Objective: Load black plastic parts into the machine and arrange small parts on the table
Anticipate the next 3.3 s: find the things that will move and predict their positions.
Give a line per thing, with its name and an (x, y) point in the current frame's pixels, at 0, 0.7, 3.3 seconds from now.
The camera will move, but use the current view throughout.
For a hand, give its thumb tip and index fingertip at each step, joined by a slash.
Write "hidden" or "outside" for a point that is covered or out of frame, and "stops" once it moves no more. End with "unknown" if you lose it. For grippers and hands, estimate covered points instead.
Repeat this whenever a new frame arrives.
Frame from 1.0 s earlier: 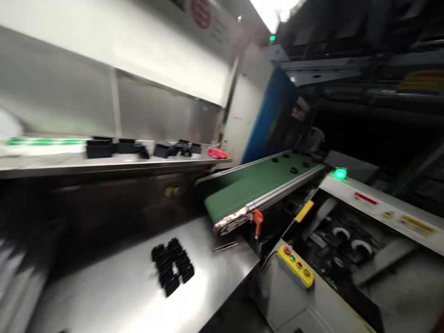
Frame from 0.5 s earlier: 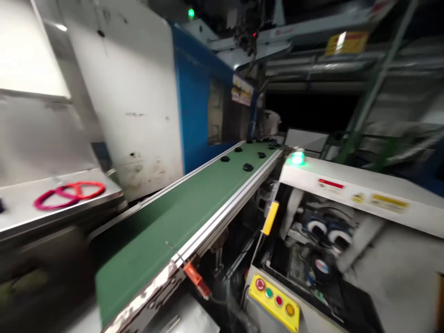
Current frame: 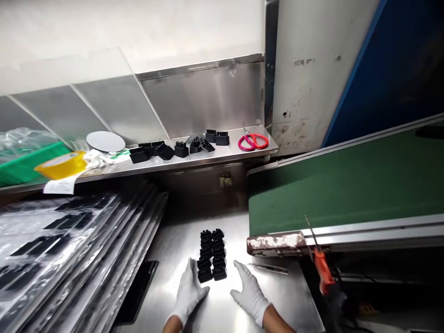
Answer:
bunch of small black plastic parts: (212, 256) (213, 264) (211, 282)
right hand: (235, 292)/(236, 262) (212, 287)/(221, 252) (220, 265)/(218, 250)

